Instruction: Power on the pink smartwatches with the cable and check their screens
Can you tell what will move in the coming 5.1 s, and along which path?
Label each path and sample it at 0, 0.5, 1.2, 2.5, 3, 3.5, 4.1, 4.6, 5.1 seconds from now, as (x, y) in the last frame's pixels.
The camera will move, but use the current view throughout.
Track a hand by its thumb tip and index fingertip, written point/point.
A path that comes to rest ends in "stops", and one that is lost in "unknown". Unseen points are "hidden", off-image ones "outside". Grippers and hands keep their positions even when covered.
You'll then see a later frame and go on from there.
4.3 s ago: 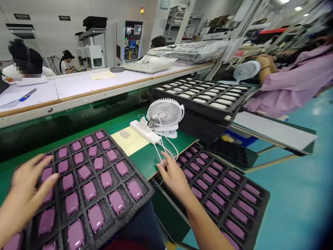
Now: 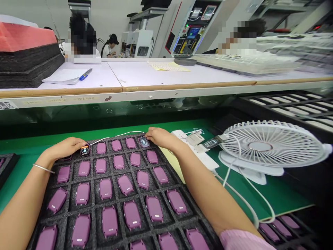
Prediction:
white charging cable: (127, 133) (123, 133) (129, 129) (134, 127) (133, 127) (131, 127) (131, 130) (129, 136) (131, 138)
white charging cable: (227, 177) (227, 175) (231, 178) (224, 177) (221, 177) (217, 173) (162, 157) (164, 159) (165, 160)
pink smartwatch: (85, 151) (85, 151) (66, 154) stops
pink smartwatch: hidden hidden (102, 147) (102, 148) (101, 148) (102, 148) (100, 147) (83, 152) (83, 152)
left hand: (88, 144)/(89, 150) (89, 145)/(88, 148) (101, 148)/(101, 150) (102, 141)/(103, 146) (102, 141)/(102, 146) (101, 141)/(102, 147) (103, 138)/(100, 139) (62, 158)/(61, 158) (65, 180)/(66, 177)
right hand: (148, 136)/(145, 140) (147, 136)/(143, 139) (149, 133)/(146, 137) (136, 138)/(134, 143) (135, 139)/(133, 143) (122, 144)/(121, 148) (120, 139)/(117, 142) (120, 144)/(114, 142) (118, 146)/(116, 145)

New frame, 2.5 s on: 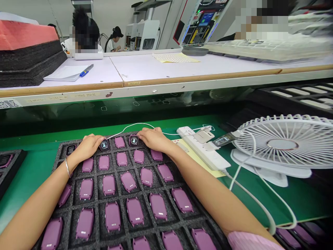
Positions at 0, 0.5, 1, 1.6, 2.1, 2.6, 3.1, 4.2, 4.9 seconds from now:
white charging cable: (136, 124) (136, 123) (134, 124) (134, 127) (131, 133) (133, 135) (132, 134) (131, 133) (133, 123)
white charging cable: (235, 177) (232, 177) (227, 172) (166, 154) (168, 156) (170, 157) (171, 158) (167, 155) (165, 151)
pink smartwatch: (104, 145) (104, 145) (105, 145) (103, 144) (86, 149) stops
pink smartwatch: hidden hidden hidden hidden hidden (63, 171) (64, 162) (64, 173) hidden
left hand: (104, 138)/(105, 143) (104, 138)/(105, 143) (104, 138)/(104, 144) (105, 136)/(102, 136) (64, 155)/(65, 154) (68, 175)/(70, 173) (65, 164)/(69, 157) (69, 164)/(68, 167) (86, 170)/(90, 163)
right hand: (139, 135)/(137, 140) (138, 136)/(136, 140) (125, 142)/(123, 145) (122, 137)/(119, 139) (123, 141)/(117, 139) (120, 144)/(118, 142) (123, 139)/(117, 140) (122, 140)/(120, 143) (125, 136)/(124, 140)

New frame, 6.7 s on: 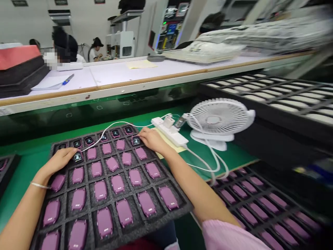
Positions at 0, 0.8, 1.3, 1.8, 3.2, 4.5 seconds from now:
white charging cable: (117, 123) (114, 126) (117, 123) (117, 122) (115, 130) (116, 138)
white charging cable: (203, 169) (196, 159) (189, 169) (189, 169) (172, 163) (170, 163)
left hand: (80, 149)/(81, 154) (77, 152)/(79, 155) (94, 159)/(95, 155) (92, 149)/(92, 157) (82, 139)/(83, 140) (56, 180)/(64, 180)
right hand: (140, 136)/(135, 138) (126, 143)/(123, 146) (124, 141)/(122, 146) (124, 141)/(122, 144) (112, 146)/(111, 147) (111, 146)/(110, 150)

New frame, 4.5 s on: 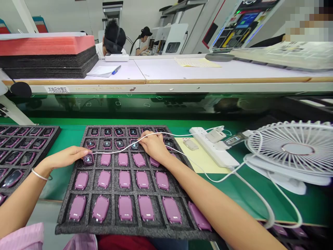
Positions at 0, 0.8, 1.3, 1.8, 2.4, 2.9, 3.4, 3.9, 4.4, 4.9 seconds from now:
white charging cable: (151, 134) (151, 139) (154, 139) (153, 137) (149, 133) (154, 132) (152, 130) (149, 131) (151, 128) (152, 127)
white charging cable: (211, 179) (275, 197) (276, 211) (282, 212) (287, 216) (287, 216) (261, 203) (260, 208) (246, 204) (241, 201)
pink smartwatch: (106, 159) (106, 159) (107, 158) (106, 158) (107, 158) (107, 149) (108, 159) (105, 160) hidden hidden
left hand: (90, 153)/(93, 156) (94, 153)/(91, 157) (109, 158)/(106, 161) (106, 161)/(110, 154) (109, 163)/(109, 152) (108, 153)/(108, 149) (111, 152)/(111, 154) (110, 152)/(111, 157) (122, 161)/(123, 161) (120, 163)/(124, 158)
right hand: (140, 140)/(137, 144) (171, 148)/(171, 152) (184, 161)/(177, 162) (188, 162)/(181, 164) (181, 154)/(174, 155) (181, 155)/(176, 158) (172, 156)/(169, 159) (165, 154)/(161, 157) (163, 155)/(158, 155) (162, 155)/(157, 156)

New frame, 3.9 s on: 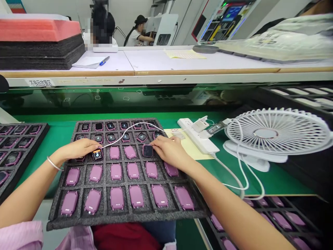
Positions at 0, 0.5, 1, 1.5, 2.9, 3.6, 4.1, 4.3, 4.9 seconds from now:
white charging cable: (139, 124) (141, 121) (142, 120) (142, 118) (140, 119) (139, 143) (133, 145) (132, 133) (131, 139)
white charging cable: (234, 187) (224, 184) (219, 182) (229, 185) (221, 176) (210, 181) (201, 174) (205, 173) (205, 172)
pink smartwatch: (97, 154) hidden hidden hidden hidden (106, 144) stops
pink smartwatch: (115, 153) (116, 152) (115, 152) (115, 152) (115, 152) (121, 144) stops
pink smartwatch: (130, 152) (130, 152) (130, 152) (130, 152) (132, 152) (132, 152) (132, 152) (134, 146) (136, 145)
pink smartwatch: (72, 176) (72, 176) (72, 176) (72, 176) (72, 176) (74, 176) (73, 175) (80, 166) (83, 163)
left hand: (101, 146)/(103, 151) (114, 154)/(115, 155) (112, 157)/(116, 151) (119, 146)/(114, 154) (116, 139)/(113, 142) (77, 180)/(77, 183) (78, 172)/(79, 172) (84, 163)/(85, 164) (84, 169)/(87, 163)
right hand: (155, 145)/(151, 148) (153, 146)/(148, 147) (152, 147)/(148, 148) (157, 161)/(150, 157) (138, 145)/(135, 150) (136, 146)/(135, 151) (136, 145)/(134, 148) (139, 140)/(136, 144) (141, 140)/(139, 143)

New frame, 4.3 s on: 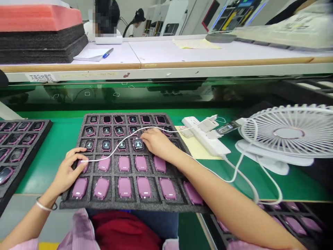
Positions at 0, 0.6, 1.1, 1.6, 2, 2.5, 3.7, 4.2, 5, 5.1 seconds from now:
white charging cable: (136, 131) (136, 138) (138, 132) (138, 133) (138, 132) (138, 133) (147, 118) (144, 120) (148, 128) (148, 125)
white charging cable: (216, 174) (215, 173) (287, 201) (236, 204) (225, 194) (273, 204) (260, 199) (254, 201) (252, 201) (251, 200)
pink smartwatch: (104, 163) (104, 163) (104, 163) (104, 163) (104, 163) (104, 163) (110, 160) (109, 160) (111, 170) (111, 170)
pink smartwatch: (160, 164) (160, 164) (160, 164) (160, 164) (160, 164) (160, 164) (177, 163) (172, 163) stops
pink smartwatch: (178, 171) (178, 171) (178, 171) (193, 162) (185, 163) (184, 162) hidden hidden hidden hidden
left hand: (87, 161)/(87, 162) (87, 167)/(89, 161) (85, 154)/(87, 153) (90, 152)/(89, 159) (90, 152)/(88, 159) (91, 150)/(89, 152) (114, 153)/(110, 159) (113, 153)/(112, 156) (117, 167)/(110, 171) (122, 162)/(117, 165)
right hand: (143, 138)/(140, 142) (145, 138)/(143, 141) (185, 145)/(180, 147) (199, 160)/(193, 162) (191, 156)/(183, 157) (188, 156)/(183, 155) (175, 163)/(168, 164) (172, 156)/(166, 157) stops

